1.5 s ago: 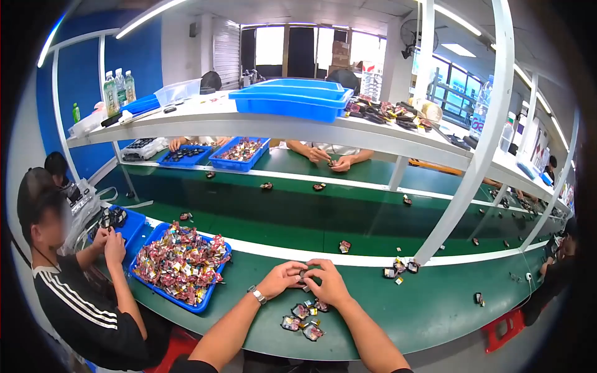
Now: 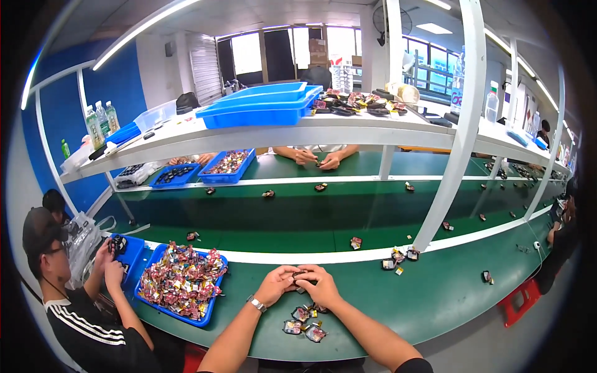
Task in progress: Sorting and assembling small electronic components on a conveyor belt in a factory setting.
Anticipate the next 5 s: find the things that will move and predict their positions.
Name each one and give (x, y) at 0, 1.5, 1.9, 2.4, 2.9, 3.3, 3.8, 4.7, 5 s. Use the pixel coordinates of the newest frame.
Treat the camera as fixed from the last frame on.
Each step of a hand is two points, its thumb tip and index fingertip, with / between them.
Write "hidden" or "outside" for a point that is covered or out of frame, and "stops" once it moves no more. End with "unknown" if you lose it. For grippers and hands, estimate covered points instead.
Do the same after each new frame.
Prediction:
black casing with red circuit board: (298, 278) (296, 276) (294, 265) (364, 240) stops
black casing with red circuit board: (321, 307) (321, 307) (321, 307) (321, 307) (303, 285) (300, 278) stops
left hand: (293, 278)/(297, 270) (292, 276)/(296, 268) (288, 271)/(287, 258) (288, 273)/(292, 264) (298, 280)/(306, 277) (295, 278)/(301, 268) (295, 282)/(299, 271) (293, 280)/(298, 272) (292, 280)/(294, 272)
right hand: (299, 282)/(297, 276) (297, 279)/(298, 273) (302, 259)/(303, 256) (325, 296)/(324, 278) (311, 291)/(302, 273) (306, 286)/(305, 281) (303, 283)/(303, 280) (300, 284)/(297, 279) (297, 285)/(294, 279)

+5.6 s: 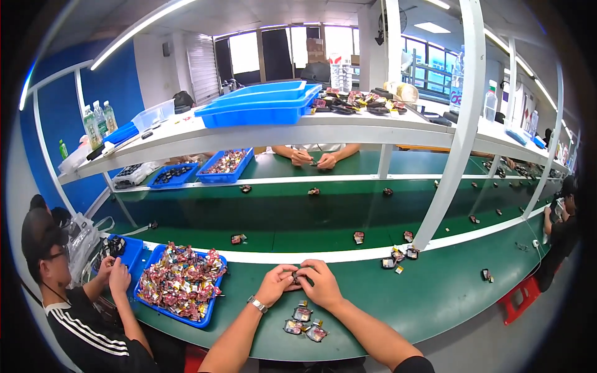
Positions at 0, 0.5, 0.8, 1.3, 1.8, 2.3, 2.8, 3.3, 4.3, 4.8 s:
black casing with red circuit board: (298, 277) (297, 278) (297, 277) (299, 264) (328, 237) stops
black casing with red circuit board: (238, 239) (238, 239) (238, 239) (238, 239) (238, 239) (238, 249) (276, 278) (281, 279) (290, 279) (296, 279)
left hand: (292, 277)/(296, 269) (292, 278)/(297, 269) (293, 278)/(298, 270) (287, 270)/(287, 258) (273, 263)/(273, 261) (262, 258)/(257, 252) (286, 266)/(294, 262) (291, 275)/(293, 267) (295, 282)/(300, 267) (293, 278)/(299, 269)
right hand: (301, 279)/(300, 275) (299, 279)/(300, 274) (299, 278)/(301, 275) (299, 266)/(300, 257) (278, 245)/(280, 226) (265, 254)/(265, 236) (305, 277)/(299, 269) (298, 280)/(293, 269) (300, 281)/(299, 277) (300, 284)/(299, 280)

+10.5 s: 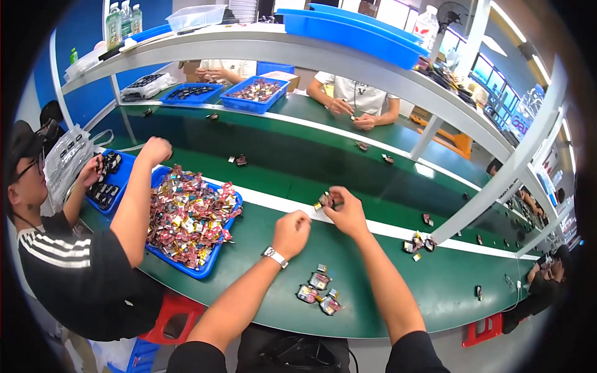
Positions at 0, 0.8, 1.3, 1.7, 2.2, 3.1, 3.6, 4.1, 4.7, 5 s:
black casing with red circuit board: (326, 200) (374, 256) (366, 254) (362, 254) (355, 251) (345, 247) (341, 247) (338, 244) (332, 245) (327, 242)
left hand: (305, 221)/(307, 221) (314, 241)/(323, 230) (314, 246)/(325, 233) (314, 244)/(322, 236) (312, 239)/(318, 231) stops
right hand: (326, 208)/(331, 191) (330, 251)/(329, 242) (326, 249)/(326, 244) (321, 252)/(322, 246) (319, 246)/(319, 240) (317, 245)/(316, 238) (318, 245)/(317, 238) (321, 240)/(323, 234) stops

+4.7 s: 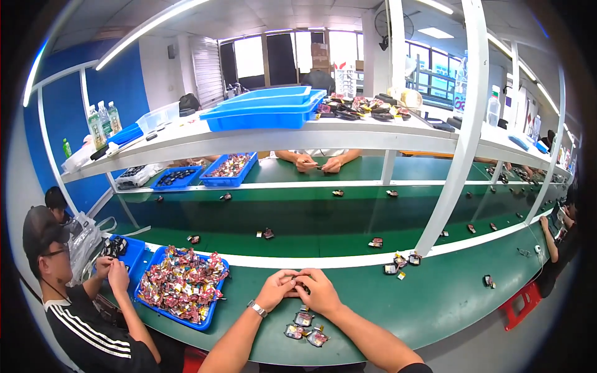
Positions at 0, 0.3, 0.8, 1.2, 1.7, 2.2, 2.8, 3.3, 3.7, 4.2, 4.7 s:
black casing with red circuit board: (299, 284) (297, 283) (302, 283) (310, 256) (334, 243) stops
black casing with red circuit board: (267, 234) (267, 234) (267, 234) (267, 234) (263, 232) (261, 284) (290, 282) (294, 282) stops
left hand: (294, 281)/(298, 274) (295, 281)/(299, 275) (296, 280)/(298, 276) (292, 275)/(293, 268) (286, 270)/(287, 266) (291, 275)/(301, 277) (296, 283)/(303, 276) (297, 288)/(304, 276) (298, 287)/(304, 277) (296, 285)/(304, 277) (293, 283)/(298, 275)
right hand: (299, 284)/(299, 279) (299, 284)/(299, 279) (302, 281)/(302, 276) (313, 249)/(313, 246) (284, 240)/(296, 228) (307, 292)/(299, 270) (304, 292)/(302, 286) (303, 291)/(303, 287) (304, 292)/(303, 288) (302, 291)/(301, 286) (298, 290)/(295, 284)

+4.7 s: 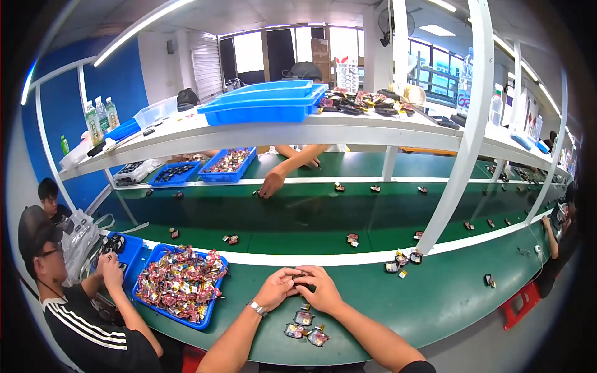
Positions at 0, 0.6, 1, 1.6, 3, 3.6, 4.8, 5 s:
black casing with red circuit board: (300, 283) (300, 280) (298, 278) (299, 279) (328, 234) (339, 238) stops
black casing with red circuit board: (231, 240) (231, 240) (231, 240) (231, 240) (231, 240) (246, 260) (295, 277) (295, 277)
left hand: (293, 281)/(298, 273) (292, 280)/(297, 271) (293, 279)/(299, 269) (296, 279)/(302, 271) (267, 262)/(267, 260) (266, 261)/(268, 263) (294, 279)/(301, 271) (294, 279)/(300, 271)
right hand: (298, 288)/(295, 282) (300, 287)/(297, 280) (302, 283)/(302, 278) (302, 281)/(303, 277) (320, 231)/(327, 221) (297, 258)/(297, 237) (305, 284)/(304, 278) (306, 283)/(304, 278)

